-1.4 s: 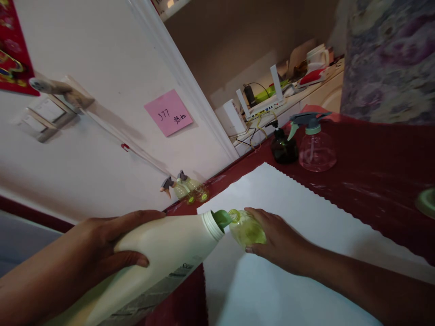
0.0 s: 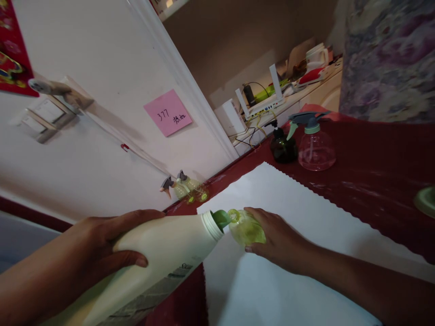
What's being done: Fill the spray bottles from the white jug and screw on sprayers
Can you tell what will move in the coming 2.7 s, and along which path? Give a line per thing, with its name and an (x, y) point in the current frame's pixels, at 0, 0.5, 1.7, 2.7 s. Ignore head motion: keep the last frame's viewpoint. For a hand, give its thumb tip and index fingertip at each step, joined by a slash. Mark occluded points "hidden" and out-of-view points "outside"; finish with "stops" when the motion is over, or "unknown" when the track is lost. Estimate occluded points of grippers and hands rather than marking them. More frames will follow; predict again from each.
white jug with green spout: (151, 266) (151, 266) (152, 266) (165, 273)
left hand: (152, 247)/(161, 218) (149, 247)/(158, 218) (151, 246)/(160, 219) (154, 258)/(162, 228)

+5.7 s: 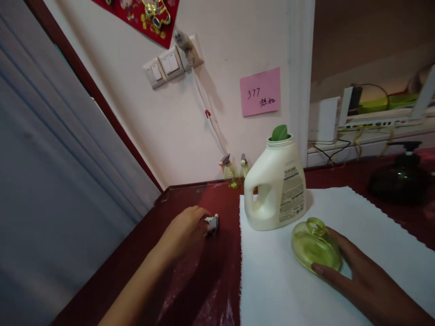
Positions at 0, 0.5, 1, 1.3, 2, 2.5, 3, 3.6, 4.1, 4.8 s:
yellow-green translucent spray bottle: (316, 247) (314, 244) (313, 244) (313, 242) (315, 242) (316, 241) (319, 240) (321, 241) (335, 244) (328, 248)
gray trigger sprayer with dip tube: (211, 224) (208, 222) (237, 192) (277, 151) (283, 156) (297, 198) (302, 202) (309, 204) (309, 202) (305, 209)
left hand: (213, 225)/(216, 223) (204, 231)/(207, 231) unknown
right hand: (314, 256)/(317, 228) (314, 256)/(315, 226) (316, 260)/(313, 224) (317, 260)/(311, 221) (318, 260)/(310, 221) (317, 262)/(311, 221) (317, 262)/(311, 225) (316, 260)/(311, 225) (324, 252)/(327, 211) (311, 211)/(300, 207)

